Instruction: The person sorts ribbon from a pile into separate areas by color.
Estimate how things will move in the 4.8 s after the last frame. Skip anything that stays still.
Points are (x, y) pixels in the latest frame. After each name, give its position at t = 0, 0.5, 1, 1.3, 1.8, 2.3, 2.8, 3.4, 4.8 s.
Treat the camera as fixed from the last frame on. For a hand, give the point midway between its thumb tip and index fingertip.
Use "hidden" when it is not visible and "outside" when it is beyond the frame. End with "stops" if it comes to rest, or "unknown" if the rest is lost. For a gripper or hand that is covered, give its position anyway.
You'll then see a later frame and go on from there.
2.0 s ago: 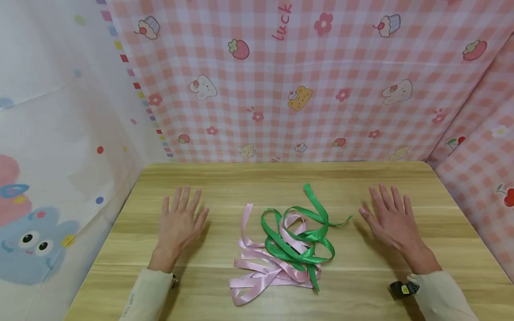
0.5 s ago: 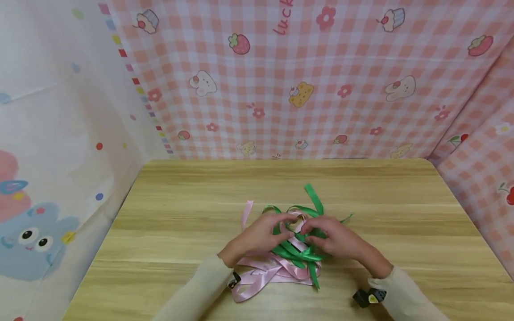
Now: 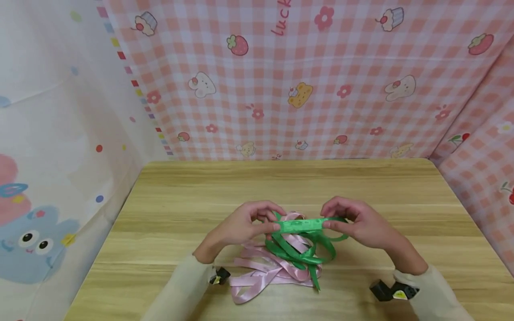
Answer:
green satin ribbon: (302, 226) (290, 205) (288, 198) (282, 190) (278, 184) (279, 179) stops
left hand: (279, 220) (225, 197) (202, 192) (198, 185) (194, 180) (197, 178) (197, 177) (216, 181) (273, 234)
right hand: (320, 218) (353, 199) (366, 188) (365, 184) (359, 177) (359, 174) (358, 173) (343, 180) (290, 253)

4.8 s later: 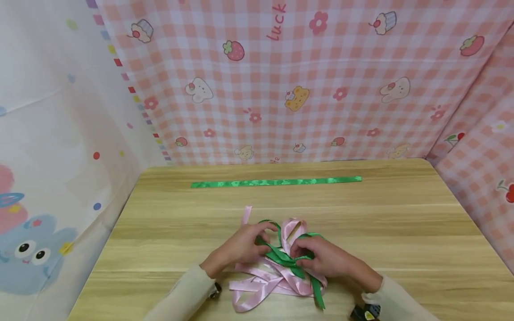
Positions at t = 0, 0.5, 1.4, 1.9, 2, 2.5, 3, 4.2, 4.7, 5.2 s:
green satin ribbon: (286, 258) (286, 245) (283, 231) (284, 226) (283, 223) (284, 216) (283, 206) (277, 189) stops
left hand: (273, 237) (264, 234) (217, 221) (199, 215) (196, 214) (186, 209) (185, 200) (190, 187) stops
right hand: (290, 256) (306, 239) (344, 221) (364, 214) (367, 213) (381, 204) (378, 196) (362, 180) stops

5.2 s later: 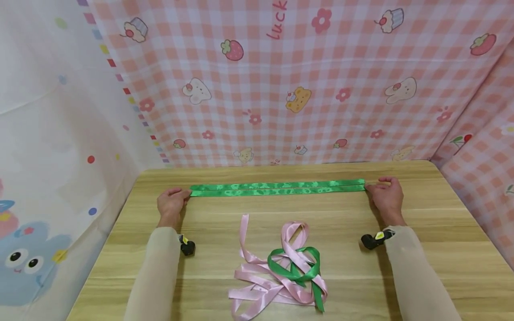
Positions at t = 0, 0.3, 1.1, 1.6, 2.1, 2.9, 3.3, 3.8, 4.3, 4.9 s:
green satin ribbon: (296, 278) (296, 278) (296, 278) (293, 275) (293, 274) (293, 247) (290, 235) (283, 226) (280, 218) (280, 214)
left hand: (189, 189) (187, 188) (222, 202) (276, 245) (293, 264) (274, 237) (255, 224) (220, 212) (200, 207) (188, 201)
right hand: (366, 182) (367, 184) (316, 231) (296, 269) (298, 271) (310, 239) (325, 230) (343, 223) (356, 212) (367, 207)

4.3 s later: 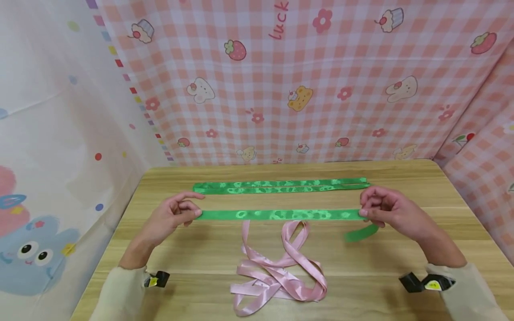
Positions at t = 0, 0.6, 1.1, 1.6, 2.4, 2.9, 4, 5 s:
green satin ribbon: (281, 215) (282, 211) (281, 209) (281, 202) (280, 196) stops
left hand: (204, 204) (191, 198) (183, 196) (184, 196) (191, 191) (193, 191) (191, 191) (272, 224)
right hand: (356, 208) (368, 204) (373, 201) (374, 193) (363, 188) (364, 186) (366, 185) (298, 211)

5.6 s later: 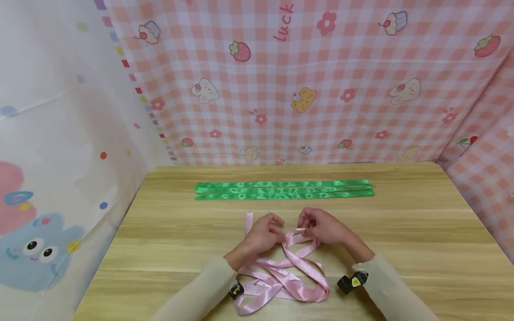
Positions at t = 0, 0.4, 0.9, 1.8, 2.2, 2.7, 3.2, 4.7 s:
pink satin ribbon: (292, 235) (293, 226) (295, 224) (310, 200) (305, 199) (296, 201) (294, 203) (284, 214)
left hand: (282, 228) (286, 219) (281, 212) (234, 204) (212, 200) (194, 197) (191, 195) (185, 206)
right hand: (300, 227) (303, 220) (314, 213) (389, 180) (397, 182) (395, 192) (395, 197) (377, 205)

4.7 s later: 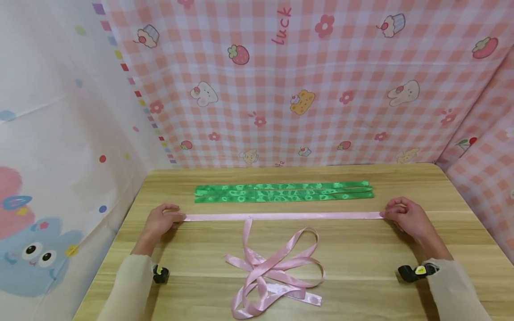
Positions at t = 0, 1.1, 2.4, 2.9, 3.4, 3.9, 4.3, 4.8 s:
pink satin ribbon: (282, 251) (282, 251) (282, 246) (291, 237) (298, 218) (296, 213) (289, 215) (285, 216)
left hand: (185, 209) (191, 206) (265, 258) (256, 234) (231, 215) (202, 210) (188, 208) (178, 207)
right hand: (377, 207) (369, 200) (304, 229) (321, 223) (367, 202) (391, 201) (387, 205) (388, 209)

